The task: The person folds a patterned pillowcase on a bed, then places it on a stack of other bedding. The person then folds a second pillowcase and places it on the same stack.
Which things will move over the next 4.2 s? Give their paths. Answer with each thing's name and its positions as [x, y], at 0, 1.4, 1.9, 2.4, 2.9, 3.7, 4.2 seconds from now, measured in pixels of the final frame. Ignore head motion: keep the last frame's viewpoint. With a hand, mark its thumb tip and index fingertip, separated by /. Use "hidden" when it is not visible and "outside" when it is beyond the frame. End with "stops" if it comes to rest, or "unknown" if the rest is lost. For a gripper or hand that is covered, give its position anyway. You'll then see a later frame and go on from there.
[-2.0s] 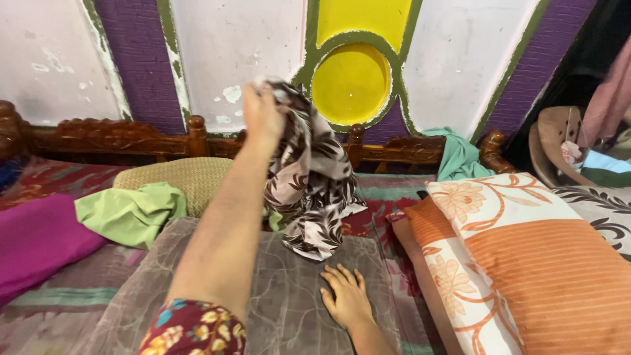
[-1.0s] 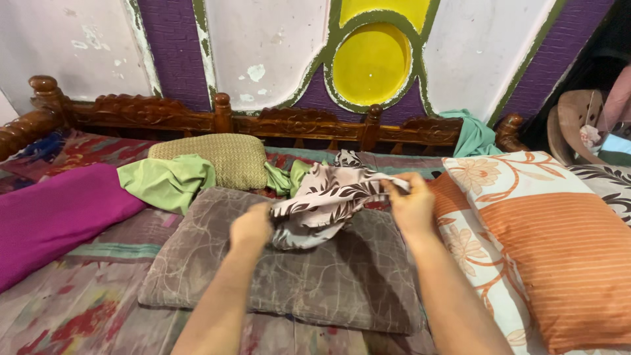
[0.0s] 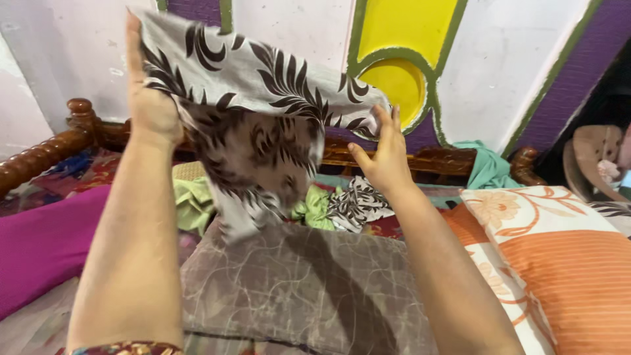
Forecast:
white pillowcase with brown leaf pattern: [256, 113] [270, 238] [267, 246] [255, 241] [294, 215] [154, 194] [178, 217]
gray-brown marbled pillow: [301, 286] [317, 294] [312, 319] [269, 278] [269, 278] [269, 278] [296, 278]
left hand: [139, 43]/[148, 11] [216, 278]/[197, 262] [222, 280]/[217, 282] [225, 227]/[231, 208] [225, 261]/[224, 250] [199, 170]/[161, 136] [218, 275]/[211, 260]
right hand: [354, 147]/[379, 110] [355, 327]/[353, 310] [296, 285]/[312, 268] [262, 253]/[281, 216] [321, 190]/[314, 174] [288, 204]/[288, 202] [319, 258]/[330, 260]

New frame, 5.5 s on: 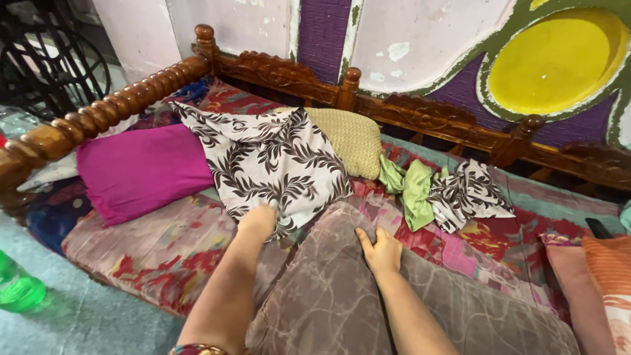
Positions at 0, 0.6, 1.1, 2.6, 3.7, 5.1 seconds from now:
white pillowcase with brown leaf pattern: [268, 166] [276, 174] [264, 184] [255, 185] [256, 173] [277, 192]
gray-brown marbled pillow: [380, 301] [387, 302] [379, 286] [369, 281] [412, 276] [380, 302]
left hand: [272, 215]/[270, 215] [310, 236]/[310, 230] [240, 279]/[231, 273] [280, 261]/[274, 259] [347, 174]/[346, 172] [256, 267]/[255, 249]
right hand: [358, 231]/[376, 228] [336, 219]/[347, 218] [365, 204]/[381, 205] [363, 218]/[388, 212] [342, 236]/[353, 218] [299, 314]/[287, 271]

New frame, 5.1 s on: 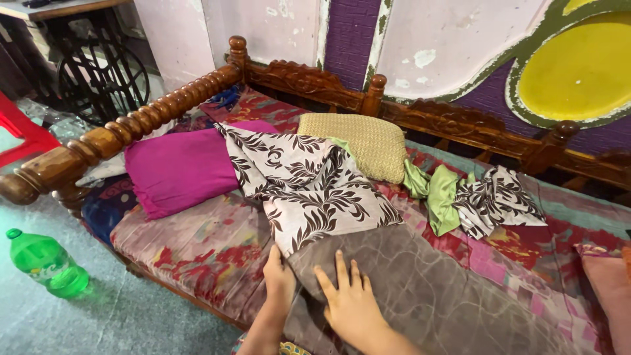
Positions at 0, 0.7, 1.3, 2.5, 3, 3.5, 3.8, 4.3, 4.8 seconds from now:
white pillowcase with brown leaf pattern: [308, 187] [309, 187] [309, 192] [317, 203] [312, 200] [318, 205] [317, 205] [326, 208] [319, 200]
gray-brown marbled pillow: [414, 291] [421, 286] [405, 295] [404, 299] [411, 290] [412, 291] [414, 289] [396, 288] [408, 286]
left hand: [285, 258]/[285, 241] [307, 262]/[302, 253] [316, 276]/[316, 265] [356, 257]/[356, 246] [280, 282]/[278, 284] [308, 285]/[297, 285] [347, 297]/[333, 294] [346, 293]/[334, 286] [381, 210]/[385, 193]
right hand: [327, 305]/[317, 262] [318, 292]/[313, 262] [416, 244]/[438, 235] [412, 249]/[427, 250] [353, 275]/[369, 254] [343, 298]/[341, 273] [346, 283]/[353, 261] [436, 252]/[453, 255] [412, 265]/[423, 239]

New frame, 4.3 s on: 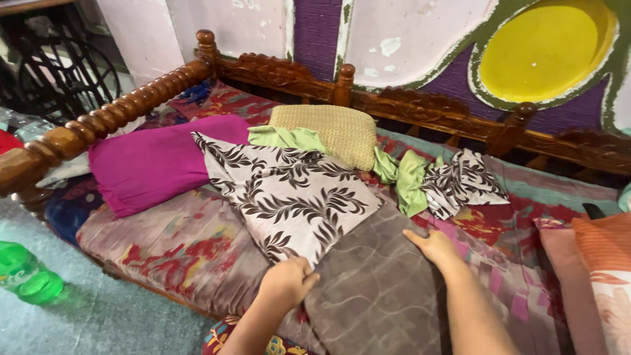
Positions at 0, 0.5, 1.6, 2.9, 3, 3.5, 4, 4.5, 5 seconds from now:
white pillowcase with brown leaf pattern: [294, 197] [284, 190] [299, 208] [303, 198] [302, 199] [330, 169] [341, 182] [336, 179] [321, 192]
gray-brown marbled pillow: [370, 271] [371, 265] [366, 288] [372, 283] [372, 285] [416, 243] [433, 247] [431, 245] [415, 259]
left hand: [318, 279]/[306, 273] [346, 195]/[349, 179] [278, 292]/[262, 286] [326, 282]/[321, 254] [330, 279]/[325, 254] [366, 249]/[353, 218] [374, 334]/[363, 325] [361, 248]/[354, 244] [352, 270]/[343, 241]
right hand: [404, 233]/[422, 235] [374, 245]/[382, 219] [389, 244]/[392, 230] [392, 243]/[414, 227] [413, 244]/[436, 251] [439, 204]/[468, 215] [397, 302]/[410, 287] [391, 271]/[400, 261] [366, 269]/[372, 266]

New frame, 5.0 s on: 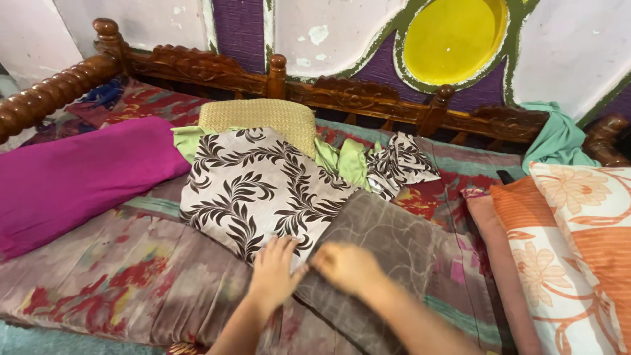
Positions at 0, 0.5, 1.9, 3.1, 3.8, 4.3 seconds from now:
white pillowcase with brown leaf pattern: [261, 192] [268, 187] [290, 199] [273, 199] [328, 147] [329, 182]
gray-brown marbled pillow: [365, 245] [351, 252] [346, 276] [364, 267] [383, 263] [362, 279]
left hand: [306, 265]/[294, 238] [303, 271]/[293, 237] [284, 285]/[275, 267] [301, 286]/[293, 290] [310, 251]/[296, 228] [286, 265]/[276, 253]
right hand: [319, 262]/[325, 258] [376, 199]/[385, 198] [395, 222]/[407, 222] [305, 267]/[311, 260] [423, 231]/[417, 225] [450, 254]/[464, 244]

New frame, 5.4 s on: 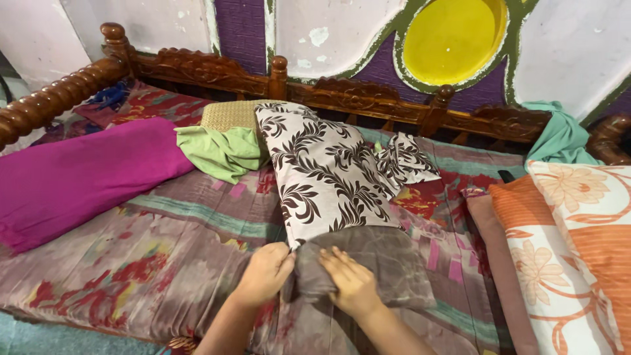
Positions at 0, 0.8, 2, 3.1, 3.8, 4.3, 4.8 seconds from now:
white pillowcase with brown leaf pattern: [323, 176] [317, 176] [320, 180] [329, 188] [324, 182] [326, 183] [331, 186]
gray-brown marbled pillow: [357, 261] [339, 262] [331, 272] [324, 281] [349, 266] [328, 265] [326, 271]
left hand: [290, 258]/[283, 261] [356, 301]/[374, 265] [385, 306]/[402, 272] [258, 264]/[252, 265] [258, 271]/[252, 273] [333, 298]/[349, 282] [369, 294]/[385, 277]
right hand: [332, 284]/[325, 259] [403, 232]/[403, 226] [400, 250]/[403, 248] [393, 286]/[400, 274] [297, 262]/[298, 261] [391, 245]/[395, 226] [404, 276]/[409, 271]

